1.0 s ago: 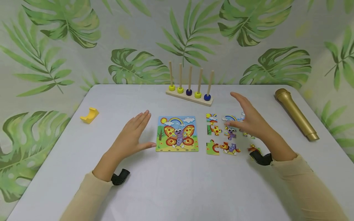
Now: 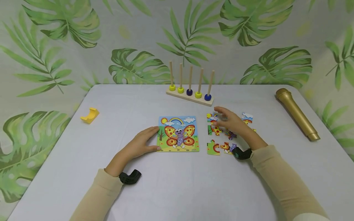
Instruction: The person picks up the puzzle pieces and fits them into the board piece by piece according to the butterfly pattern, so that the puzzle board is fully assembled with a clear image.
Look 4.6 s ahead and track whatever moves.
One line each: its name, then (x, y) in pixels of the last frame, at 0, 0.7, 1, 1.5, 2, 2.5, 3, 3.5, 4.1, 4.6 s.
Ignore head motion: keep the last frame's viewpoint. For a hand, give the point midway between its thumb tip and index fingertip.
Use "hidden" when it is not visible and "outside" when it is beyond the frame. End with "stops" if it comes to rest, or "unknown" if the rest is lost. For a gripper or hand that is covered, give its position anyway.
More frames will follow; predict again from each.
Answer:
puzzle piece with sun: (212, 118) (212, 118) (213, 114) (184, 110) (168, 120) (168, 123) stops
right hand: (215, 115) (213, 118) (212, 114) (185, 112) (169, 120) (171, 124) (171, 123) (169, 124) (171, 122) (201, 108)

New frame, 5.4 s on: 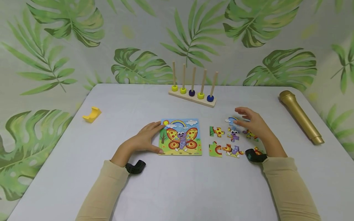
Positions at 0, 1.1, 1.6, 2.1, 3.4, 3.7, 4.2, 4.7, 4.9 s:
puzzle piece with rainbow: (232, 121) (233, 114) (205, 112) (179, 125) stops
right hand: (236, 115) (235, 115) (208, 113) (184, 124) (183, 125) (183, 125) (183, 124) (213, 109) (232, 106)

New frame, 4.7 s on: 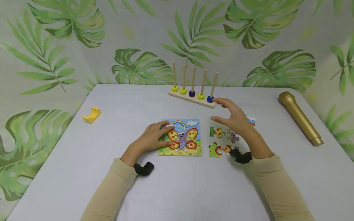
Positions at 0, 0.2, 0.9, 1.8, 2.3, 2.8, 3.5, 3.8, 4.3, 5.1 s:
puzzle piece with cloud and wing tip: (252, 120) (251, 120) (250, 120) (251, 119) (228, 113) (193, 126) stops
right hand: (214, 109) (232, 107) (249, 115) (248, 117) (225, 113) (194, 125) (190, 127) stops

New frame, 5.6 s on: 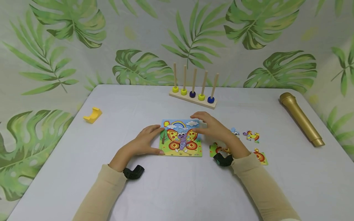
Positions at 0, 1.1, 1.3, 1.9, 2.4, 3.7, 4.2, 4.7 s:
puzzle piece with tree and wing: hidden (218, 133) (218, 133) (216, 130) (189, 129) (170, 135) stops
right hand: (194, 123) (221, 132) (220, 133) (219, 131) (193, 130) (173, 136) stops

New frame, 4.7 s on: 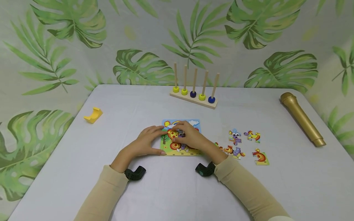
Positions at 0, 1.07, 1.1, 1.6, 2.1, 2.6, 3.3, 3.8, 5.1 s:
puzzle piece with butterfly face: (235, 136) (235, 136) (235, 136) (235, 136) (236, 136) (229, 129) (186, 134) (183, 137) (183, 136)
right hand: (174, 134) (235, 129) (235, 129) (236, 135) (236, 136) (228, 129) (186, 134) (182, 136) (191, 126)

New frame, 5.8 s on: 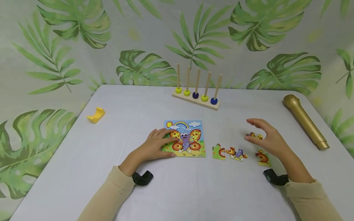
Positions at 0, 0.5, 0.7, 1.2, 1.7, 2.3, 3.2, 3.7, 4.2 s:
puzzle piece with yellow wing and purple tab: (255, 136) (255, 138) (255, 137) (256, 133) (226, 130) (196, 136) stops
right hand: (247, 129) (252, 135) (253, 136) (253, 133) (223, 130) (195, 137) (191, 137) (195, 136) (195, 136)

